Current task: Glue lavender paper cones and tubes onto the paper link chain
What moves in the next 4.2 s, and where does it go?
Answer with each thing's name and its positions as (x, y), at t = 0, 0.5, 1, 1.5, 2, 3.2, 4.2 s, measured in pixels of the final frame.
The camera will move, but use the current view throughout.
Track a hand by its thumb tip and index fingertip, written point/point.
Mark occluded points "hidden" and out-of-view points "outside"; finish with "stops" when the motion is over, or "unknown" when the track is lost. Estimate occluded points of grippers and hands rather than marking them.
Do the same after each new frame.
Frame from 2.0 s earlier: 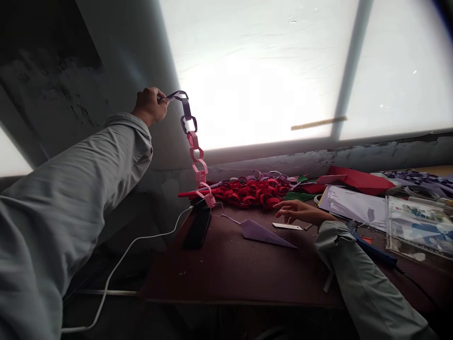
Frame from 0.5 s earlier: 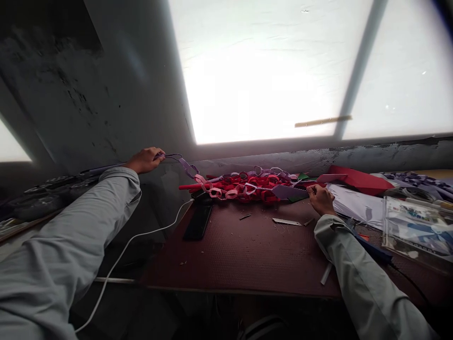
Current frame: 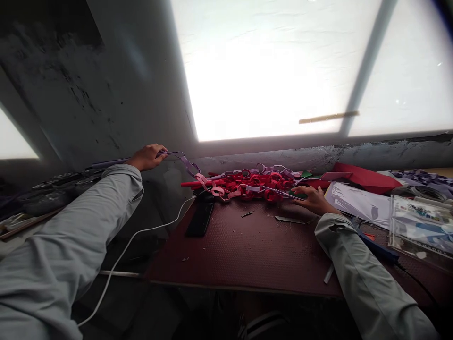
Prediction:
pink paper chain with lavender tube and cone: (219, 192) (224, 178) (219, 175) (221, 179) (235, 172) (257, 179) (225, 160)
red paper chain with red tube handle: (246, 183) (246, 183) (246, 183) (246, 183) (246, 183) (246, 183) (207, 170)
left hand: (167, 155)/(167, 152) (163, 153)/(164, 148) (154, 149)/(152, 145) (166, 148)/(165, 145) (180, 145)/(178, 142) (215, 175)/(214, 175) (194, 100)/(186, 99)
right hand: (291, 199)/(292, 192) (302, 186)/(300, 184) (305, 189)/(301, 184) (301, 188)/(299, 186) (303, 184)/(305, 178) (319, 179)/(322, 178) (299, 194)/(297, 190)

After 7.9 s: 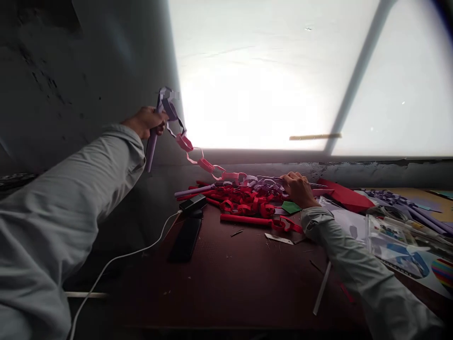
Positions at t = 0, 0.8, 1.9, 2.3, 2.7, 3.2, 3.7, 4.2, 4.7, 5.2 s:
pink paper chain with lavender tube and cone: (207, 166) (241, 188) (236, 189) stops
red paper chain with red tube handle: (277, 224) (277, 224) (277, 224) (283, 222) (291, 228) (284, 227) (302, 229) (309, 227) stops
green paper cone: hidden (293, 188) (287, 221) (264, 213) (254, 213) (244, 210) (246, 218) stops
right hand: (283, 182)/(280, 181) (294, 189)/(295, 185) (294, 210)/(289, 207) (346, 235)/(346, 228) (322, 198)/(325, 199) (269, 212)/(262, 205) (266, 219)/(259, 214) (266, 226)/(256, 218) (264, 224)/(258, 220) (265, 223)/(268, 230)

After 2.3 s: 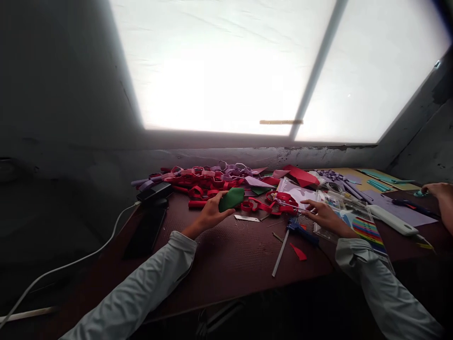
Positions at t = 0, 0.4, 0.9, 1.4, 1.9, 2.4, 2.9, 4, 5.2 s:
red paper chain with red tube handle: (251, 205) (256, 210) (250, 209) (265, 210) (271, 208) stops
green paper cone: (231, 198) (222, 199) (212, 198) (213, 205) (213, 207) (211, 206) (209, 205) (208, 207) (199, 216)
left hand: (236, 211)/(231, 194) (227, 210)/(224, 191) (213, 209)/(214, 187) (215, 214)/(217, 198) (216, 218)/(215, 198) (212, 207)/(212, 208) (212, 206)/(216, 204) (207, 209)/(218, 200) (215, 217)/(213, 211)
right hand: (300, 210)/(300, 204) (282, 180)/(285, 181) (236, 197)/(228, 190) (233, 204)/(226, 200) (233, 210)/(224, 204) (231, 209)/(225, 206) (232, 208)/(236, 214) (232, 209)/(234, 213) (227, 212)/(229, 216)

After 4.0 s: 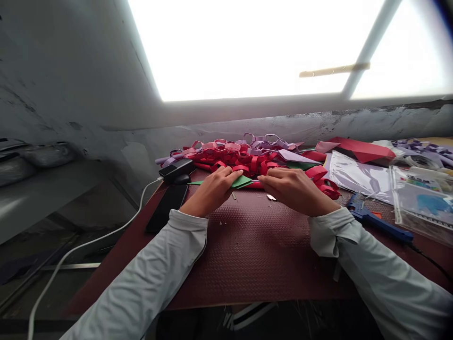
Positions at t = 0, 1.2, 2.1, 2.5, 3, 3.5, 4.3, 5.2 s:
green paper cone: (232, 181) (222, 192) (221, 187) (219, 187) (220, 187) (218, 186) (217, 188) (215, 182)
left hand: (232, 184)/(244, 173) (242, 193)/(239, 187) (251, 193)/(240, 180) (247, 186)/(241, 181) (249, 191)/(244, 181) (249, 192)/(247, 184) (247, 188)/(253, 187) (245, 187)/(250, 181)
right hand: (264, 182)/(267, 189) (258, 187)/(259, 192) (257, 185)/(261, 189) (257, 185)/(261, 189) (256, 188)/(261, 191) (261, 187)/(261, 189) (260, 188)/(264, 192) (257, 190)/(259, 196)

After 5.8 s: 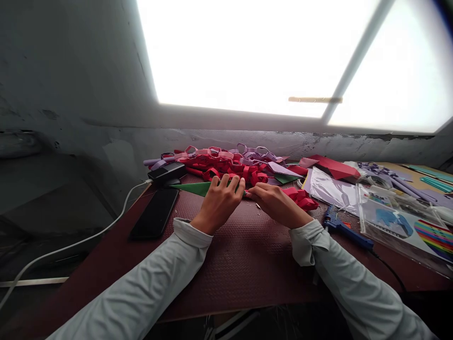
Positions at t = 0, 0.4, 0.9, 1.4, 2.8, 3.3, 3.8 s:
red paper chain with red tube handle: (299, 198) (280, 196) (278, 197) (283, 200) (281, 200) (262, 131) (237, 147)
green paper cone: (203, 189) (194, 185) (194, 185) (199, 189) hidden hidden (329, 162)
left hand: (238, 191)/(245, 179) (231, 186)/(238, 172) (230, 187)/(234, 178) (235, 190)/(240, 180) (226, 190)/(230, 188) (173, 124)/(173, 114) (170, 141)/(164, 139)
right hand: (249, 196)/(247, 198) (277, 171)/(275, 161) (258, 188)/(259, 191) (256, 191)/(256, 194) unknown

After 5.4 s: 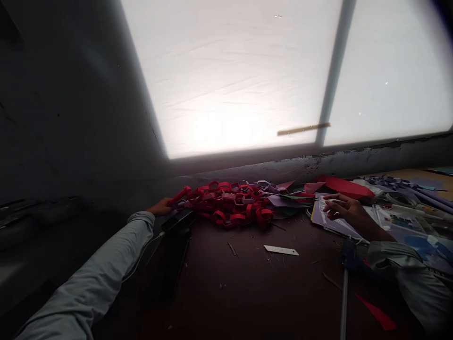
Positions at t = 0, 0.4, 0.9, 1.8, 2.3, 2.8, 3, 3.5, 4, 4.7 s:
pink paper chain with lavender tube and cone: (228, 196) (228, 196) (226, 196) (235, 183) (298, 176) (307, 164) (283, 175) (253, 197) (262, 216) (248, 228)
red paper chain with red tube handle: hidden (234, 190) (225, 187) (240, 173) (215, 166) (191, 171) (191, 182) (217, 191) (207, 169) (196, 143)
green paper cone: (294, 198) (294, 198) (294, 198) (294, 198) (272, 199) (248, 200) (244, 203) (254, 203) (282, 212) hidden
right hand: (324, 204)/(324, 200) (323, 205)/(322, 202) (313, 197)/(312, 195) (211, 207)/(218, 212) (331, 89)/(328, 102) (327, 47)/(323, 61) (279, 81)/(277, 97) (223, 122)/(231, 141) (235, 164)/(247, 134) (237, 186)/(240, 160)

